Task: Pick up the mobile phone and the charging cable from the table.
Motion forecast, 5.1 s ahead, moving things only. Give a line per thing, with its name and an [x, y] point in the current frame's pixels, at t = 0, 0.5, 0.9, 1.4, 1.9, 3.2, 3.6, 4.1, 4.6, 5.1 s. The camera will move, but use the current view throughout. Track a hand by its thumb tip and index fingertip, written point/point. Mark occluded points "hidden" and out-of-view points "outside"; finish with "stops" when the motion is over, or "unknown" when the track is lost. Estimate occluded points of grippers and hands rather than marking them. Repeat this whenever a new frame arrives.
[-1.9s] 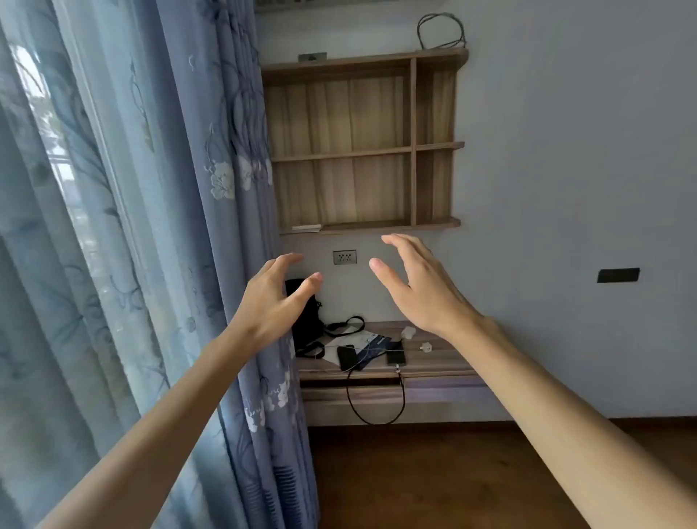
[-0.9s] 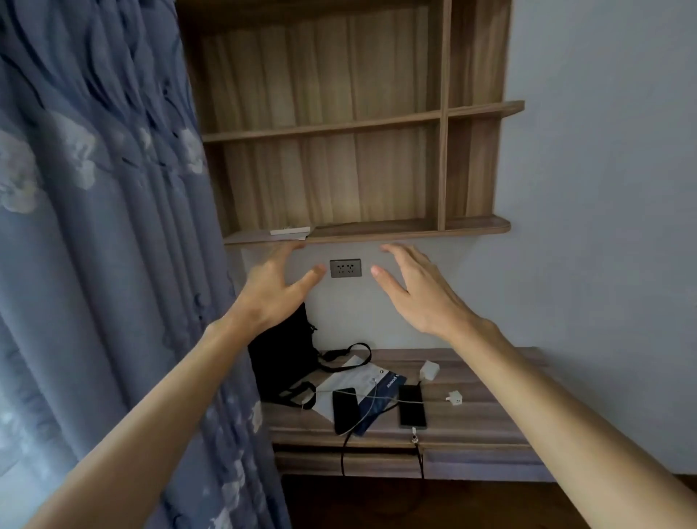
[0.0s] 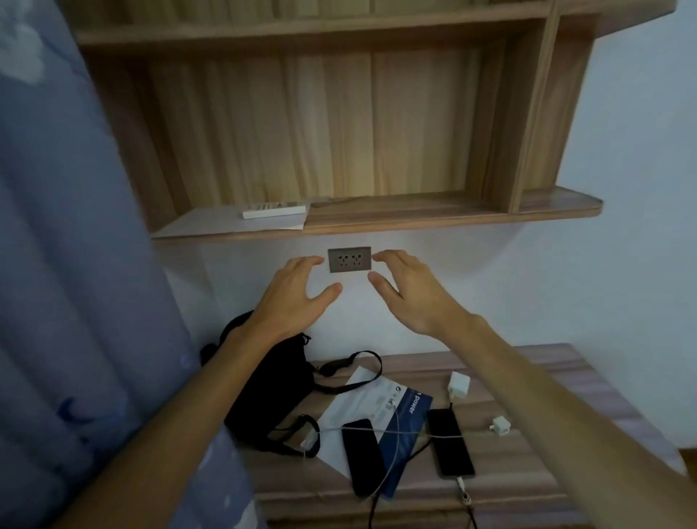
black smartphone in dark case: [364, 457] [364, 457] [364, 457] [364, 457] [364, 453] [352, 426] [347, 395] [348, 339] [360, 301] [355, 294]
white charging cable with small plug: [423, 435] [423, 435] [423, 435] [423, 435] [423, 435] [422, 403] [413, 390] [396, 362] [370, 352] [367, 378]
left hand: [338, 284]/[320, 258] [346, 289]/[333, 275] [347, 331]/[334, 320] [353, 392]/[343, 383] [360, 442]/[349, 430] [366, 427]/[350, 395] [358, 402]/[348, 360] [358, 325]/[366, 328] [369, 290]/[382, 291] [367, 289]/[379, 286]
right hand: [375, 275]/[378, 259] [366, 289]/[369, 276] [367, 317]/[367, 308] [369, 373]/[367, 365] [374, 439]/[375, 429] [379, 405]/[377, 403] [386, 343]/[383, 345] [374, 328]/[371, 330] [356, 348]/[356, 334] [341, 351]/[341, 331]

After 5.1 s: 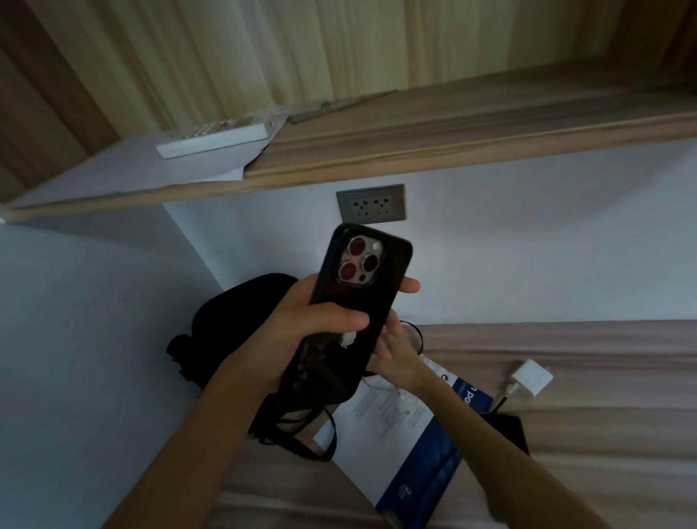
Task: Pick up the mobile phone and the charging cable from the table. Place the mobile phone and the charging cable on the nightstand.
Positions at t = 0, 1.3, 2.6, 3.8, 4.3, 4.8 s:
black smartphone in dark case: [345, 319] [315, 324] [274, 308] hidden hidden hidden
white charging cable with small plug: [392, 387] [396, 393] [374, 322] hidden hidden hidden
left hand: [367, 313]/[398, 294] [331, 292]/[346, 303] [286, 266]/[307, 262] unknown
right hand: [353, 354]/[355, 321] [351, 301]/[355, 325] [378, 314]/[400, 356] unknown

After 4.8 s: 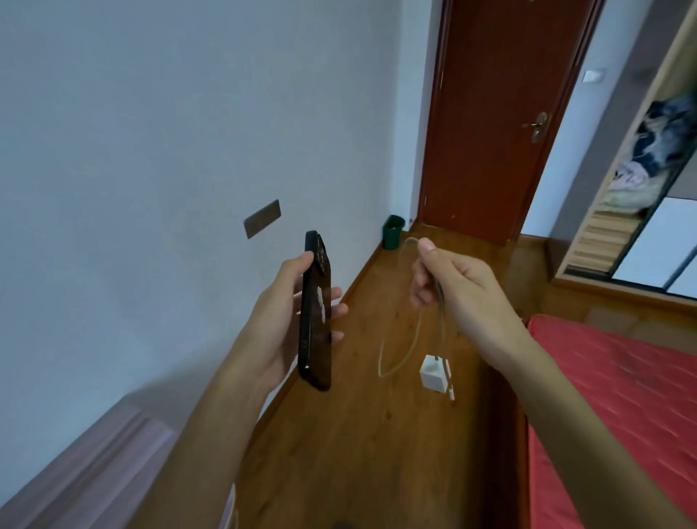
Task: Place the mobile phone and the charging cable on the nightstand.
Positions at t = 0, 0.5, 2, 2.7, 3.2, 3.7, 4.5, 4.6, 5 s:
black smartphone in dark case: [316, 311] [341, 206] [454, 118] [530, 122] [614, 120] outside outside outside outside
white charging cable with small plug: [421, 319] [390, 200] [480, 117] [554, 122] [644, 115] outside outside outside outside
left hand: [309, 254]/[328, 270] [340, 166]/[358, 183] [461, 98]/[464, 112] [540, 105]/[543, 118] [630, 101]/[633, 116] outside outside outside outside
right hand: [425, 241]/[417, 290] [414, 161]/[400, 190] [497, 97]/[485, 110] [571, 107]/[558, 119] [666, 102]/[649, 112] outside outside outside outside

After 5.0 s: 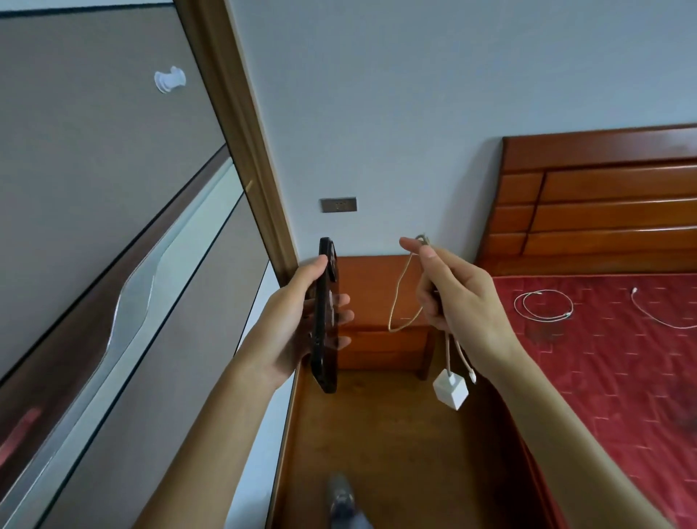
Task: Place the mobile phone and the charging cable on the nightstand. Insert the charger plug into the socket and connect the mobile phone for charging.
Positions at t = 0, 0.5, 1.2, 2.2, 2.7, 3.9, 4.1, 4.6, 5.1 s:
black smartphone in dark case: [326, 315] [311, 206] [328, 200] [337, 287] [327, 299] [329, 295] [329, 295] [327, 289] [326, 287]
white charging cable with small plug: [441, 325] [369, 207] [353, 184] [351, 269] [356, 270] [376, 276] [371, 271] [375, 285] [344, 248]
left hand: [329, 259]/[342, 279] [320, 177]/[322, 202] [332, 182]/[332, 190] [336, 275]/[330, 274] [326, 288]/[315, 285] [335, 291]/[325, 286] [335, 291]/[326, 286] [341, 286]/[336, 280] [342, 247]/[342, 245]
right hand: [425, 246]/[400, 238] [345, 186]/[362, 156] [337, 182]/[349, 158] [344, 277]/[346, 256] [358, 272]/[355, 267] [381, 278]/[393, 276] [381, 280]/[377, 270] [373, 301]/[366, 294] [342, 249]/[345, 243]

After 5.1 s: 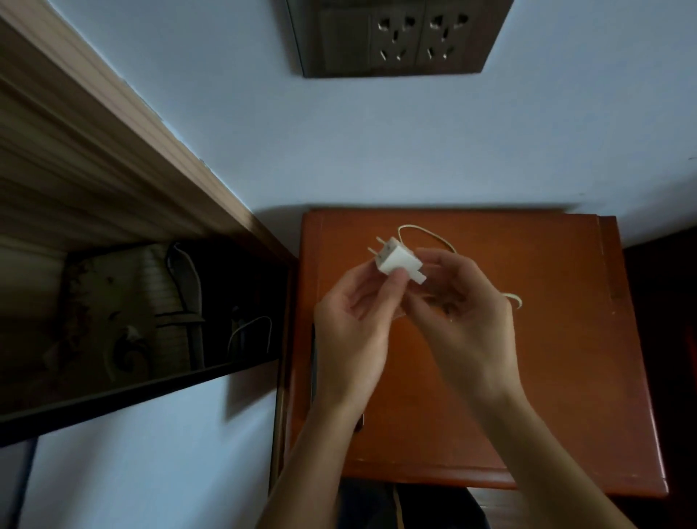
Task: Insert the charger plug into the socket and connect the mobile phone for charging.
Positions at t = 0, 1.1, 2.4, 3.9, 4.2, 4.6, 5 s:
white charging cable with small plug: [405, 264] [400, 144] [393, 148] [399, 124] [399, 130] [396, 142] [391, 214]
left hand: [402, 276]/[399, 255] [398, 55]/[397, 85] [406, 49]/[397, 76] [409, 28]/[404, 52] [403, 41]/[395, 63] [374, 56]/[406, 101] [366, 273]/[399, 284]
right hand: [401, 291]/[416, 258] [411, 105]/[425, 70] [415, 123]/[411, 93] [409, 84]/[402, 73] [415, 92]/[409, 75] [423, 109]/[425, 83] [424, 316]/[420, 272]

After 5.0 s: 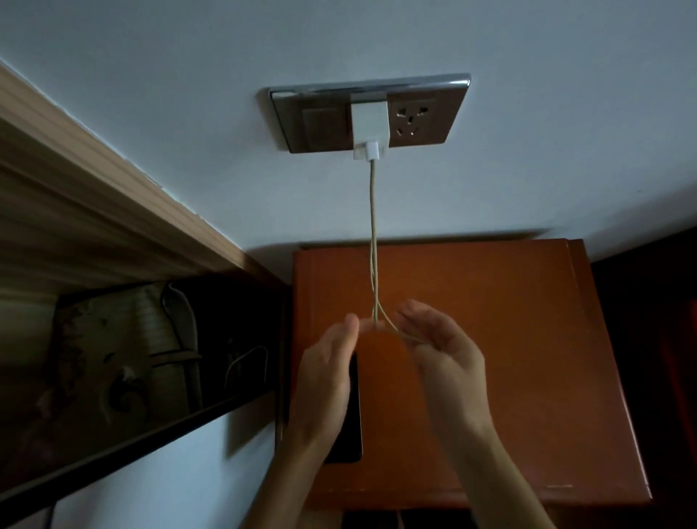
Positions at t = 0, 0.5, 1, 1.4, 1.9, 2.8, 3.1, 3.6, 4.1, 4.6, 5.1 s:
black smartphone in dark case: [350, 412] [350, 412] [350, 412] [350, 412] [350, 412] [350, 412] [350, 412] [344, 388] [353, 401] stops
white charging cable with small plug: [375, 256] [300, 304] [299, 346] [278, 323] [286, 343] [310, 351] [286, 342] [292, 329] [291, 333] [289, 331] [293, 328]
left hand: [354, 318]/[386, 322] [262, 394]/[264, 399] [250, 453]/[235, 439] [332, 444]/[340, 429] [331, 510]/[347, 520] [309, 517]/[313, 504] [340, 429]/[309, 405] [378, 402]/[320, 375] [379, 400]/[346, 407] [390, 410]/[330, 395] [388, 418]/[323, 395]
right hand: [410, 350]/[404, 309] [396, 443]/[380, 454] [437, 465]/[425, 462] [381, 469]/[356, 471] [399, 418]/[377, 425] [418, 437]/[404, 441] [364, 464]/[366, 455] [365, 485]/[367, 473] [368, 471]/[370, 471] [371, 474]/[371, 481] [362, 479]/[371, 487]

